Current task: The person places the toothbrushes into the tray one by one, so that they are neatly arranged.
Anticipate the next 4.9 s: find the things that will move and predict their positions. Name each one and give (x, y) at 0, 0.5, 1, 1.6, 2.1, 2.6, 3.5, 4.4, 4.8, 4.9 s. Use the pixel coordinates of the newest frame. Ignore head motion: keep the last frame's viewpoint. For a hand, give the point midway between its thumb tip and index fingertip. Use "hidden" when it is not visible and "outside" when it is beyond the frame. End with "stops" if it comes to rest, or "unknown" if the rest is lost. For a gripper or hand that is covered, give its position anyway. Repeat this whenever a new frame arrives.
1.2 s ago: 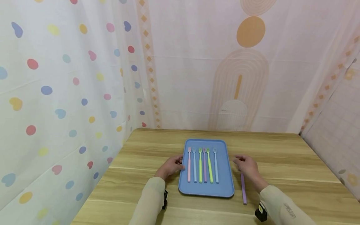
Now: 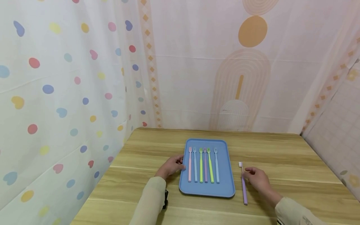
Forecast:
purple toothbrush: (244, 183) (244, 183) (244, 183) (244, 184) (245, 182) (245, 182) (244, 180) (241, 172) (238, 171) (237, 170)
right hand: (235, 171) (234, 175) (232, 175) (232, 176) (233, 176) (234, 175) (233, 172) (230, 166) (227, 164) (226, 164)

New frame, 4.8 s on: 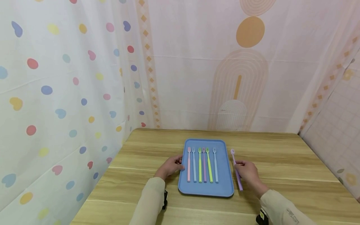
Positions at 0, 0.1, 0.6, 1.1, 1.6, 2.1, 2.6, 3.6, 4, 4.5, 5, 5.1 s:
purple toothbrush: (237, 170) (236, 169) (232, 169) (229, 167) (226, 165) (224, 164) (222, 163) stops
right hand: (226, 164) (225, 163) (222, 162) (219, 161) (217, 159) (214, 157) (214, 157) (212, 158) (212, 159) stops

